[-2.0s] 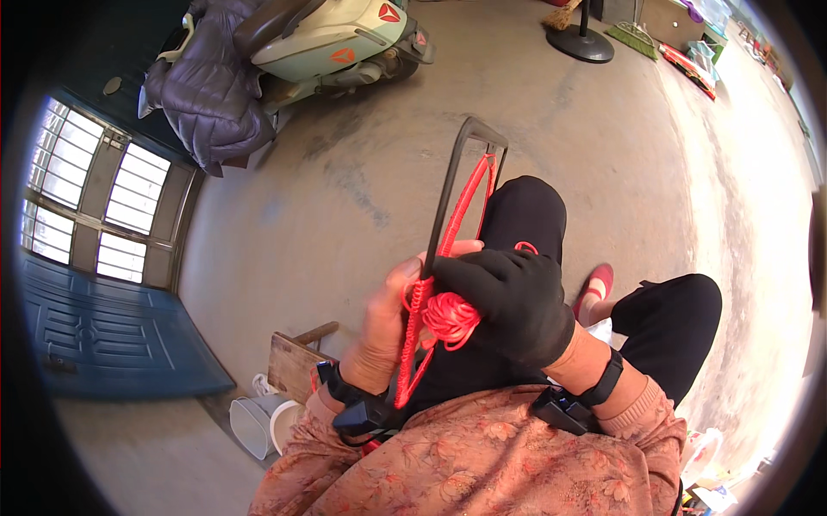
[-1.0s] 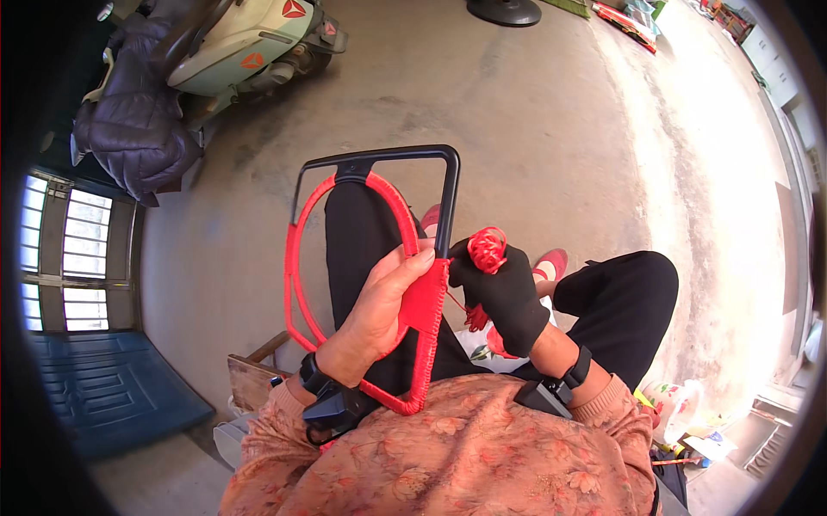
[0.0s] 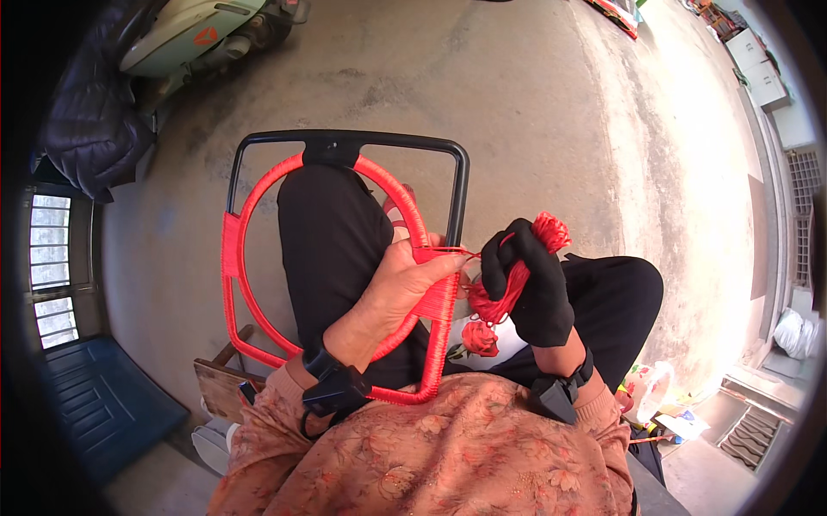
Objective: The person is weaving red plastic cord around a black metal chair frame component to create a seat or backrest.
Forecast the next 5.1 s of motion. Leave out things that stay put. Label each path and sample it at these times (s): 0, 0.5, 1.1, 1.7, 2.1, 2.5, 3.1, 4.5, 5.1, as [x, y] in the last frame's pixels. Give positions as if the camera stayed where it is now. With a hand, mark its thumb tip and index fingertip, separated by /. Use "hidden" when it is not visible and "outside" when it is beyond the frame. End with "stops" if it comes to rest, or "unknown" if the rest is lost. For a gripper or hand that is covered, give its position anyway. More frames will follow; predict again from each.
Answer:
black metal chair frame wrapped in red cord: [339, 262] [350, 261] [364, 259] [383, 267] [309, 296] [379, 276] [388, 260] [397, 250] [395, 248]
bundle of red plastic cord: [517, 271] [547, 279] [698, 302] [551, 314] [556, 318] [497, 338] [500, 337] [539, 302] [525, 290]
left hand: [460, 259]/[454, 254] [474, 260]/[472, 268] [498, 268]/[487, 276] [382, 276]/[415, 239] [273, 329]/[341, 269] [462, 295]/[479, 261] [469, 278]/[482, 284] [500, 282]/[503, 279] [500, 281]/[502, 282]
right hand: [524, 231]/[496, 250] [528, 257]/[525, 285] [720, 285]/[712, 274] [542, 321]/[530, 300] [554, 330]/[536, 309] [500, 350]/[490, 328] [475, 341]/[472, 325] [529, 292]/[531, 265] [511, 290]/[511, 265]

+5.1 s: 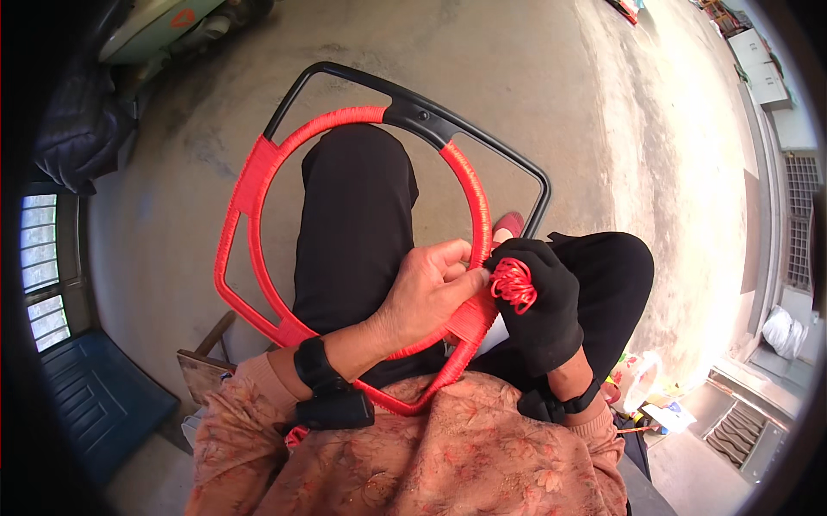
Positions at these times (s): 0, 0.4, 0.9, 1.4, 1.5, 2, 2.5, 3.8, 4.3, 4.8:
black metal chair frame wrapped in red cord: [372, 235] [374, 236] [294, 239] [280, 259] [306, 270] [339, 255] [338, 238] stops
bundle of red plastic cord: [513, 284] [551, 280] [513, 345] [491, 320] [495, 301] [499, 311] [451, 206] [493, 307] [478, 179] [503, 189]
left hand: [486, 273]/[489, 273] [485, 270]/[493, 264] [246, 251]/[313, 219] [234, 282]/[291, 260] [281, 294]/[327, 269] [450, 239]/[461, 239] [456, 243]/[464, 243] [445, 214]/[443, 210] [453, 222]/[452, 209] [452, 226]/[454, 211]
right hand: [498, 283]/[499, 256] [523, 263]/[527, 241] [495, 374]/[458, 345] [464, 331]/[452, 308] [480, 296]/[472, 268] [502, 315]/[500, 289] [469, 233]/[455, 210] [485, 301]/[478, 284] [471, 217]/[470, 176] [489, 226]/[496, 179]

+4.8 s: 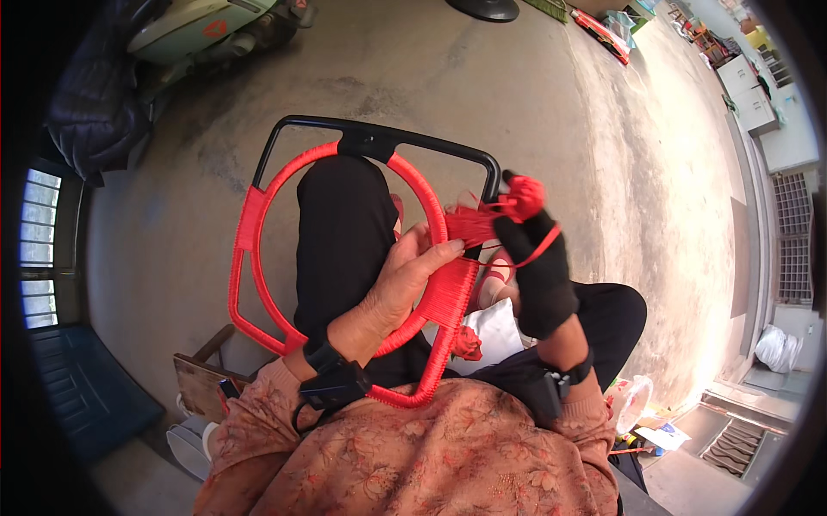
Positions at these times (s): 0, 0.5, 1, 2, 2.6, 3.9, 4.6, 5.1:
black metal chair frame wrapped in red cord: [357, 254] [356, 251] [359, 254] [360, 257] [371, 248] [444, 264] [410, 262] [410, 258]
bundle of red plastic cord: [501, 213] [597, 318] [572, 295] [532, 287] [465, 248] [532, 462] [508, 317] [503, 337]
left hand: [457, 244]/[458, 233] [454, 251]/[454, 241] [461, 267]/[459, 255] [461, 259]/[463, 256] [415, 223]/[421, 217] [510, 320]/[506, 313] [393, 329]/[391, 332] [295, 448]/[300, 450]
right hand: [490, 244]/[495, 205] [613, 321]/[608, 301] [586, 284]/[579, 267] [556, 258]/[542, 264] [465, 267]/[474, 252] [528, 463]/[537, 443] [502, 304]/[489, 299] [490, 323]/[481, 320]

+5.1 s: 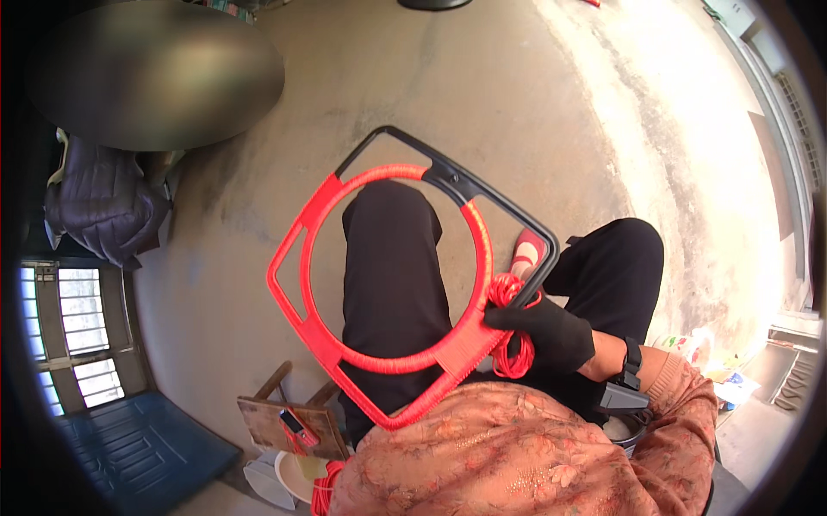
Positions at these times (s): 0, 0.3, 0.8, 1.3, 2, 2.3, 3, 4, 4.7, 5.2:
black metal chair frame wrapped in red cord: [398, 268] [395, 272] [396, 274] [392, 275] [393, 272] [396, 272] [332, 276] [348, 299] [352, 292] [355, 294]
bundle of red plastic cord: [509, 325] [512, 338] [511, 349] [511, 345] [507, 343] [508, 343] [470, 317] [624, 251] [457, 199] [531, 237]
left hand: [352, 463]/[358, 464] [351, 439]/[358, 440] [338, 427]/[344, 430] [353, 432]/[359, 434] [370, 437]/[375, 440] [384, 471]/[388, 474] [396, 344]/[410, 307] [428, 267]/[438, 270] [448, 275]/[451, 249] [451, 276]/[453, 263]
right hand: [490, 314]/[484, 313] [489, 337]/[485, 334] [488, 345]/[476, 340] [488, 341]/[481, 334] [485, 345]/[476, 339] [488, 352]/[485, 350] [459, 351]/[461, 331] [631, 244]/[628, 215] [488, 240]/[490, 208] [549, 261]/[537, 232]

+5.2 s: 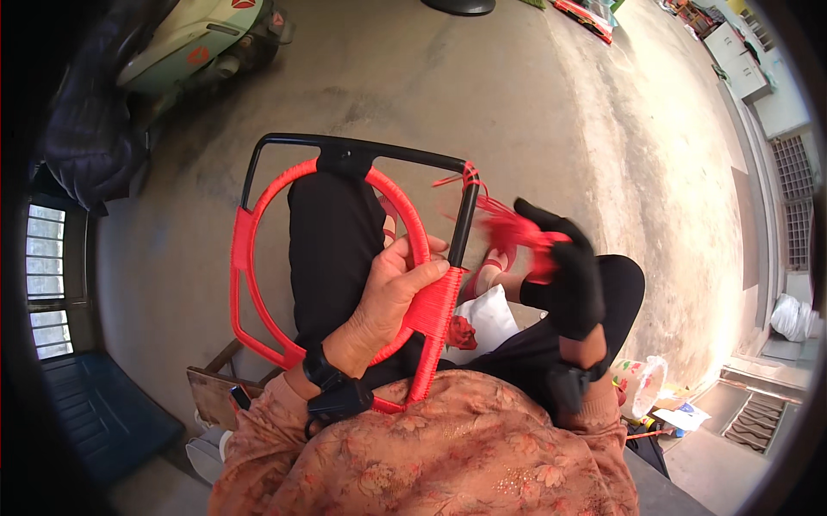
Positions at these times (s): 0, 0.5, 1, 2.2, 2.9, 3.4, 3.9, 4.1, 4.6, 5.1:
bundle of red plastic cord: [523, 239] [607, 305] [507, 317] [431, 227] [566, 274] [477, 300] [504, 283] [493, 290] [455, 188] [460, 212]
left hand: [443, 263]/[446, 251] [438, 262]/[437, 261] [444, 264]/[443, 254] [433, 253]/[441, 237] [441, 261]/[439, 250] [444, 263]/[439, 258] [438, 258]/[441, 258] [436, 254]/[440, 258] [451, 260]/[449, 246] [446, 255]/[447, 235]
right hand: [538, 263]/[529, 235] [623, 285]/[609, 256] [486, 308]/[485, 313] [447, 235]/[469, 183] [602, 268]/[587, 258] [468, 281]/[461, 276] [542, 245]/[521, 247] [531, 237]/[518, 253] [458, 214]/[476, 155] [469, 223]/[468, 182]

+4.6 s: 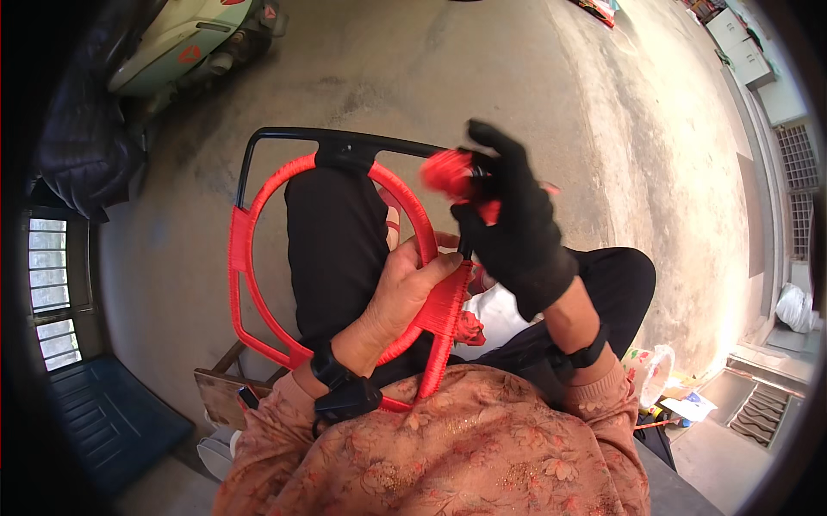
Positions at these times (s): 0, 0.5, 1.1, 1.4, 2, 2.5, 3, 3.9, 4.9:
bundle of red plastic cord: [463, 181] [469, 206] [579, 275] [574, 298] [553, 282] [579, 292] [443, 209] [670, 289] [555, 292]
left hand: [459, 256]/[457, 241] [454, 251]/[455, 229] [449, 250]/[452, 240] [450, 248]/[451, 239] [446, 244]/[449, 247] [449, 247]/[449, 237] [446, 244]/[439, 223] [448, 243]/[444, 247] [446, 245]/[447, 239]
right hand: [467, 208]/[485, 145] [478, 218]/[476, 175] [571, 268]/[574, 238] [578, 268]/[564, 247] [559, 248]/[543, 253] [594, 285]/[582, 268] [440, 238]/[431, 189] [694, 272]/[684, 261] [593, 249]/[572, 264]

